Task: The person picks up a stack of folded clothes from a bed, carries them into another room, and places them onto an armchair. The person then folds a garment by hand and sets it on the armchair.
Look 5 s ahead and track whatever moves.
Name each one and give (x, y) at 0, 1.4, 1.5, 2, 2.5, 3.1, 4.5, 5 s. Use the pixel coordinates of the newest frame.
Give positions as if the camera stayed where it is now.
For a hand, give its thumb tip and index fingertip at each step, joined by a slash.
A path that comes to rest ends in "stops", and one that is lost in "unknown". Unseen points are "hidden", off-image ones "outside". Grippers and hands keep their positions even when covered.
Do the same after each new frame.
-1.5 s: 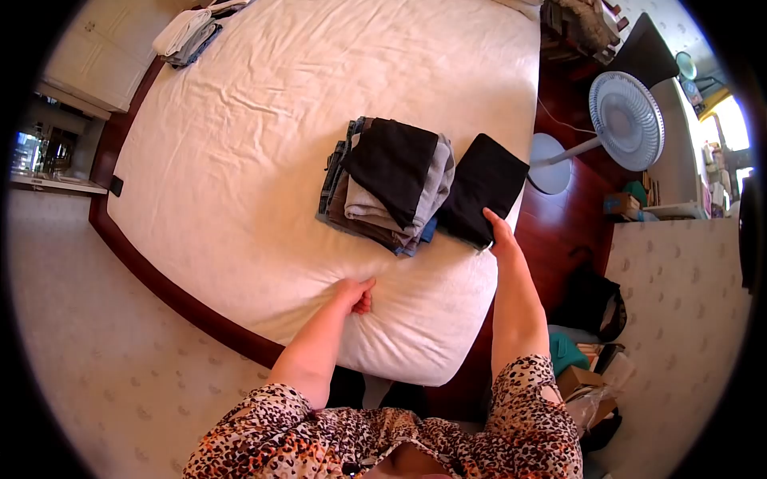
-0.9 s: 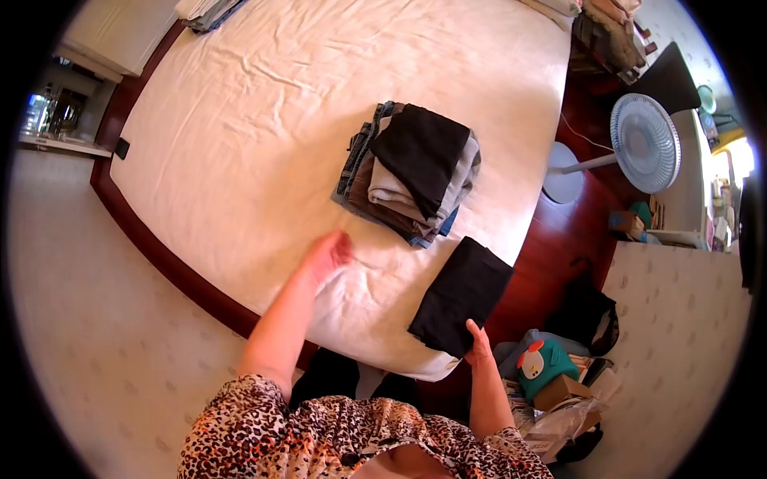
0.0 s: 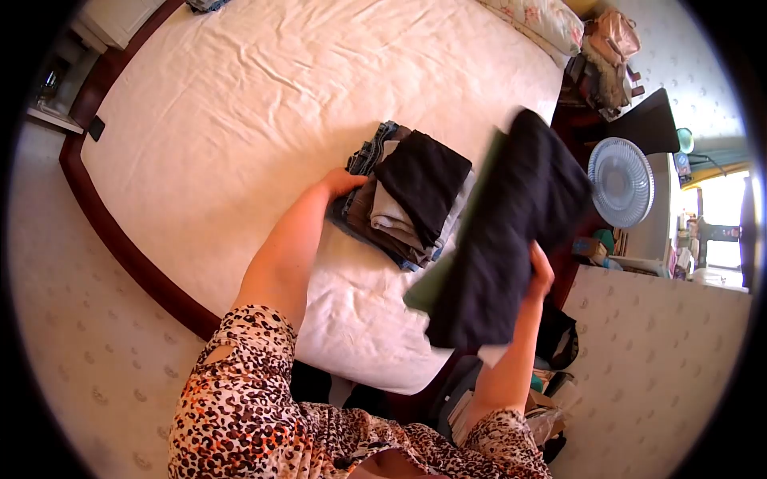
stack of folded jeans and trousers: (403, 198) (356, 272) (365, 268) (347, 314) (186, 337) (63, 275) (68, 314) (62, 309)
folded black garment with green layer: (506, 230) (438, 265) (447, 260) (433, 274) (312, 232) (123, 159) (126, 160) (110, 159)
left hand: (370, 182)/(362, 184) (344, 260)/(365, 263) (353, 255)/(373, 258) (340, 299)/(359, 298) (207, 295)/(229, 286) (99, 243)/(113, 223) (94, 266)/(103, 241) (95, 270)/(106, 238)
right hand: (529, 240)/(518, 238) (434, 268)/(435, 283) (446, 261)/(443, 277) (437, 278)/(431, 279) (307, 243)/(319, 228) (119, 159)/(132, 168) (116, 168)/(146, 170) (89, 171)/(123, 142)

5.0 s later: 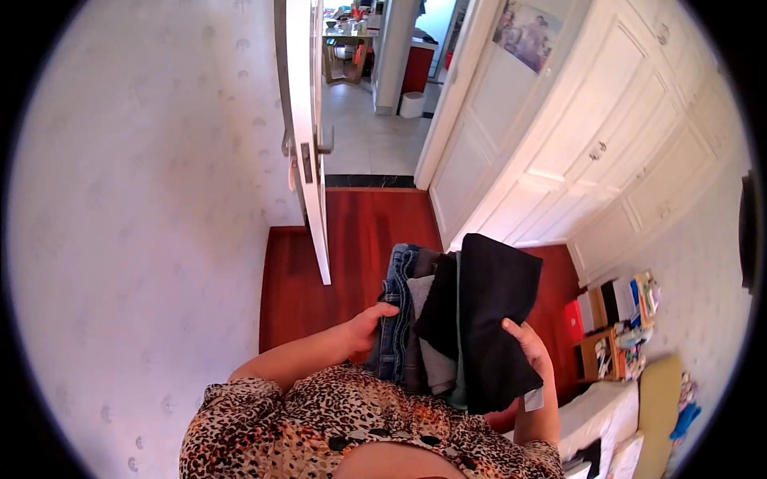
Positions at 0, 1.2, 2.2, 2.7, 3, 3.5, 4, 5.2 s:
stack of folded jeans and trousers: (418, 320) (378, 303) (360, 244) (390, 248) (394, 251) (396, 257) (399, 257) (414, 260)
folded black garment with green layer: (497, 321) (448, 286) (425, 247) (458, 266) (463, 270) (463, 271) (467, 271) (483, 266)
left hand: (396, 310)/(416, 310) (357, 301)/(377, 298) (338, 234)/(355, 238) (371, 233)/(389, 242) (379, 233)/(393, 242) (380, 240)/(394, 249) (380, 246)/(394, 257) (396, 252)/(411, 263)
right hand: (505, 322)/(494, 313) (461, 277)/(448, 276) (441, 238)/(429, 242) (474, 256)/(460, 264) (475, 260)/(464, 268) (477, 261)/(463, 274) (479, 262)/(464, 273) (496, 260)/(476, 265)

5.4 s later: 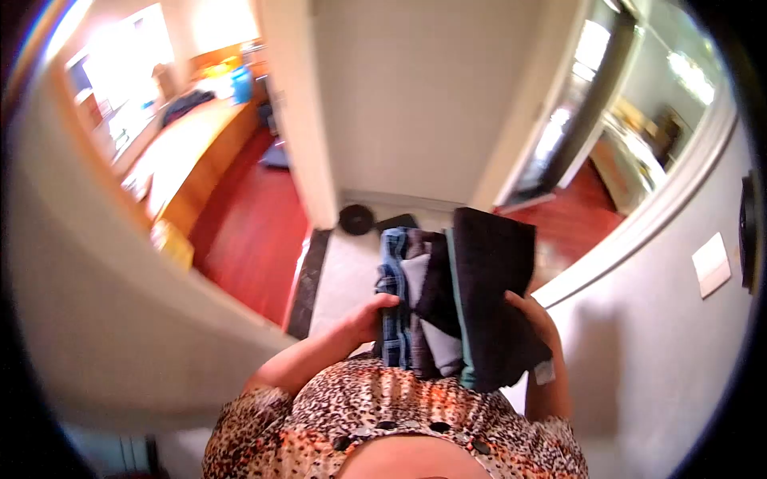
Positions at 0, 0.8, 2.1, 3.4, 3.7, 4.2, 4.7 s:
stack of folded jeans and trousers: (416, 302) (422, 251) (507, 253) (537, 238) (556, 226) (573, 237) (566, 227)
folded black garment with green layer: (496, 297) (484, 264) (555, 297) (583, 278) (594, 278) (612, 279) (608, 263)
left hand: (393, 301)/(410, 304) (404, 243)/(422, 245) (496, 236)/(505, 254) (529, 217)/(536, 233) (549, 212)/(558, 227) (565, 219)/(571, 236) (558, 215)/(565, 229)
right hand: (506, 294)/(494, 290) (499, 258)/(493, 266) (567, 297)/(555, 299) (586, 278)/(576, 280) unknown

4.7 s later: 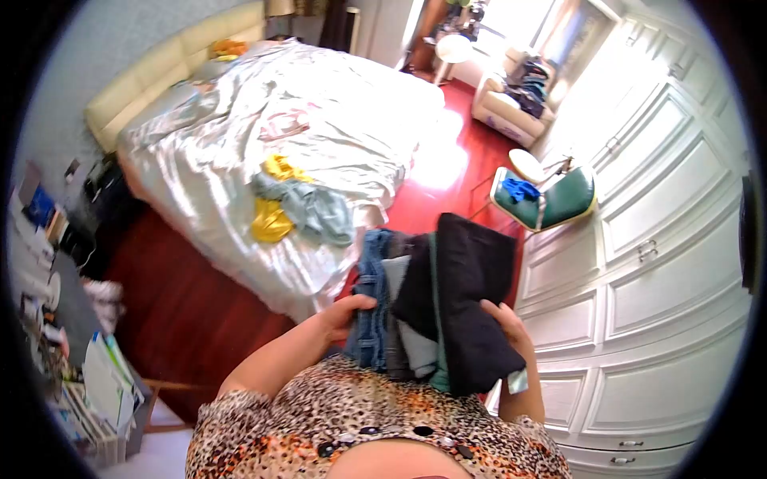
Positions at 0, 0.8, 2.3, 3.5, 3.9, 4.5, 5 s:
stack of folded jeans and trousers: (393, 304) (428, 263) (451, 218) (450, 186) (444, 181) (427, 177) (438, 179)
folded black garment with green layer: (475, 302) (497, 287) (513, 247) (510, 203) (503, 188) (485, 181) (495, 185)
left hand: (372, 304)/(393, 301) (410, 252)/(427, 261) (439, 205)/(449, 218) (437, 175)/(448, 191) (428, 174)/(440, 189) (414, 173)/(428, 184) (423, 177)/(436, 187)
right hand: (481, 309)/(474, 302) (501, 288)/(492, 289) (518, 245)/(505, 252) (513, 207)/(501, 207) (506, 197)/(497, 191) (498, 187)/(484, 183) (500, 187)/(500, 191)

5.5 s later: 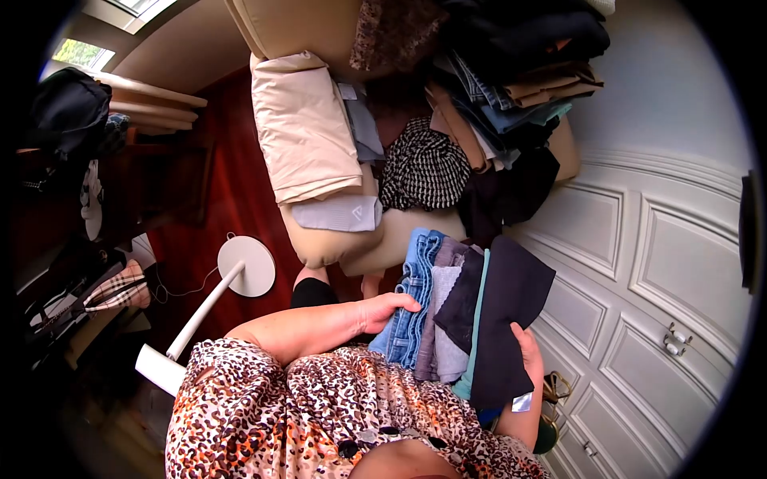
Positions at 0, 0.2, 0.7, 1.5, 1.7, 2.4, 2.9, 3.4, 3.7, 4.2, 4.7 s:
stack of folded jeans and trousers: (436, 308) (430, 306) (425, 267) (450, 209) (443, 238) (410, 169) (402, 166) (416, 143) (431, 142) (459, 163) (459, 163)
folded black garment with green layer: (509, 321) (502, 317) (501, 279) (526, 243) (512, 277) (433, 199) (443, 158) (439, 138) (433, 133) (433, 143) (433, 143)
dark purple and pale pink garment: (508, 195) (508, 195) (508, 195) (508, 195) (508, 195) (508, 195) (508, 195) (508, 195) (508, 195) (508, 195) (580, 215)
left hand: (415, 308)/(428, 310) (419, 308)/(431, 309) (404, 277)/(422, 267) (399, 228)/(432, 209) (369, 228)/(414, 226) (361, 138)/(399, 136) (381, 142)/(401, 143) (386, 126)/(413, 125) (399, 168)/(398, 162) (502, 170)/(502, 142) unknown
right hand: (513, 324)/(502, 318) (511, 320)/(501, 309) (507, 282)/(499, 265) (533, 248)/(531, 217) (514, 280)/(509, 255) (454, 198)/(491, 140) (469, 151)/(480, 123) (489, 171)/(492, 138) (481, 159)/(490, 138) (525, 190)/(515, 179) (552, 181)/(566, 183)

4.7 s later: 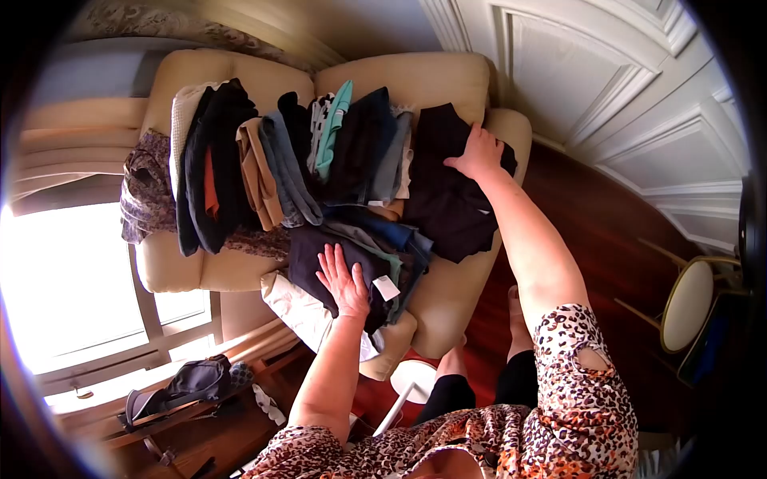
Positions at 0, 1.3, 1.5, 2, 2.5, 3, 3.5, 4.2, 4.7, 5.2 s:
dark purple and pale pink garment: (455, 186) (461, 186) (464, 188) (480, 202) (458, 249) (458, 258) (485, 283) (381, 421) (317, 387) (335, 385)
right hand: (450, 157)/(475, 124) (476, 163)/(488, 134) (482, 169)/(491, 152) (512, 185)/(504, 175) (467, 298)/(465, 272) (468, 298)/(459, 286) (508, 307)/(510, 278) (402, 463)/(380, 450) (362, 429)/(342, 421) (316, 389)/(319, 384)

